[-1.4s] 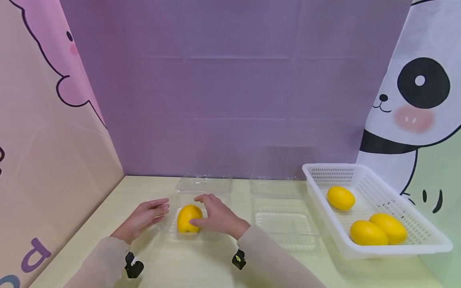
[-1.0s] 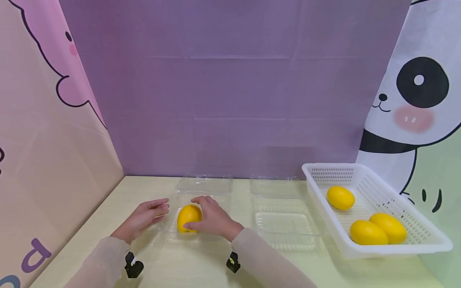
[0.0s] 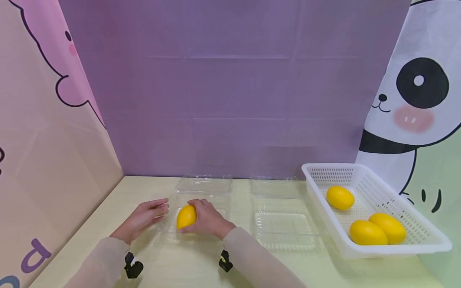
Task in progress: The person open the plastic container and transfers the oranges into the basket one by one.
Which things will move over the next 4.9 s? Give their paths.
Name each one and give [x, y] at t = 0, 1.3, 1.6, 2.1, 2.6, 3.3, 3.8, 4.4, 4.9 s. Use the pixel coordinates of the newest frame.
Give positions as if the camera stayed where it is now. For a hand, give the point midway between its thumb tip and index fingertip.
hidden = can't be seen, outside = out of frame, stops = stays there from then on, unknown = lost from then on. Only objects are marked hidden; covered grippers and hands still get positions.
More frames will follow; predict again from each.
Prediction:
yellow-orange oval fruit: [187, 218] [189, 215] [190, 213] [192, 210] [196, 209] [206, 203] [218, 201] [230, 197] [240, 194]
right hand: [179, 215] [181, 212] [182, 211] [185, 208] [188, 207] [198, 202] [209, 200] [221, 197] [229, 194]

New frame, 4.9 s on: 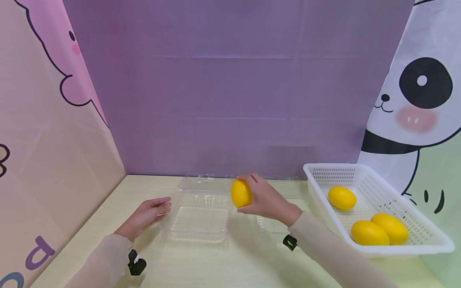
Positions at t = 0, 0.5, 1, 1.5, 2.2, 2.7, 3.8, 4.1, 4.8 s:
yellow-orange oval fruit: [241, 194] [252, 189] [261, 186] [276, 182] [295, 178] [308, 175] [332, 180] [334, 182] [344, 209]
right hand: [231, 193] [241, 189] [250, 186] [265, 182] [283, 178] [296, 175] [318, 179] [320, 181] [322, 184]

